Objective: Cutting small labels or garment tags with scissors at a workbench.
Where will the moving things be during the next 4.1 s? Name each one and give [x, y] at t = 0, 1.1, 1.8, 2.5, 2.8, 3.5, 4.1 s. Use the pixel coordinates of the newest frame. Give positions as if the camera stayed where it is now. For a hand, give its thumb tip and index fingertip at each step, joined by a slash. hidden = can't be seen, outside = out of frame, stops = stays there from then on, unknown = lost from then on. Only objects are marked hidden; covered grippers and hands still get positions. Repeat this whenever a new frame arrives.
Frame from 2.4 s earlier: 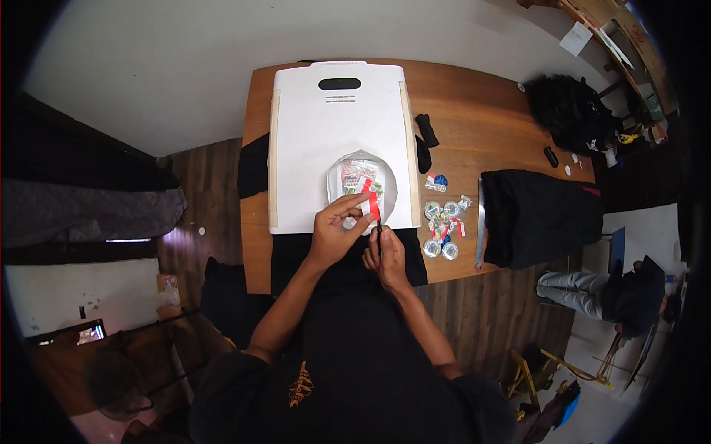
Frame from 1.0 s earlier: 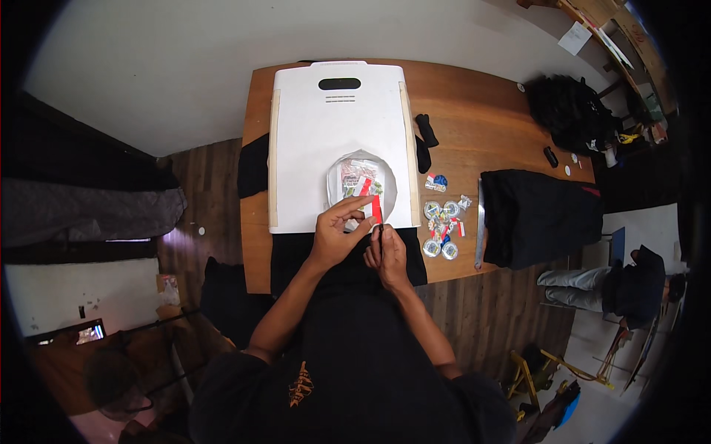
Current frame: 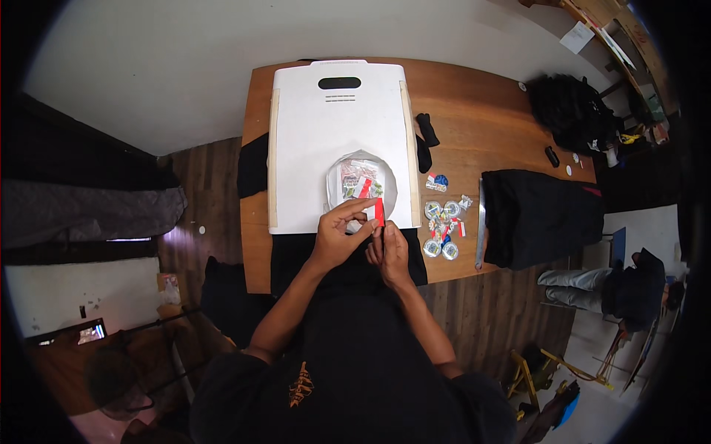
red and white label: [378, 212] [377, 212] [372, 206] [368, 200] stops
left hand: [368, 221]/[369, 196] [369, 221]/[370, 195] [367, 217]/[368, 192] [365, 208]/[362, 183] [359, 204]/[360, 184] [357, 196]/[359, 178] [363, 205]/[361, 181]

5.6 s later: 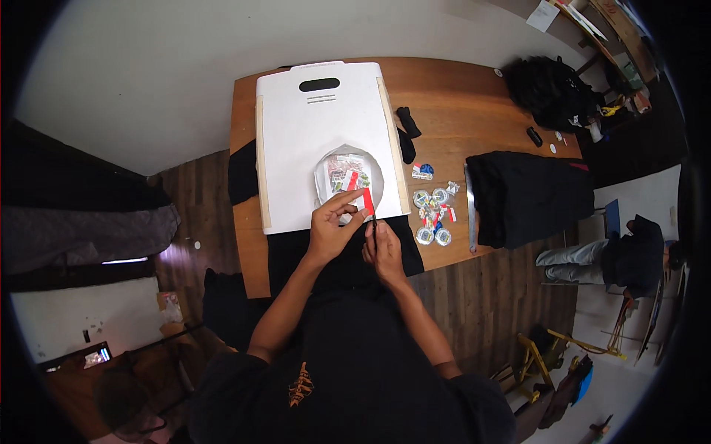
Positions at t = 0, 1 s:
black scissors: [374, 222] [387, 213]
right hand: [378, 222]/[363, 234] [390, 210]/[376, 223]

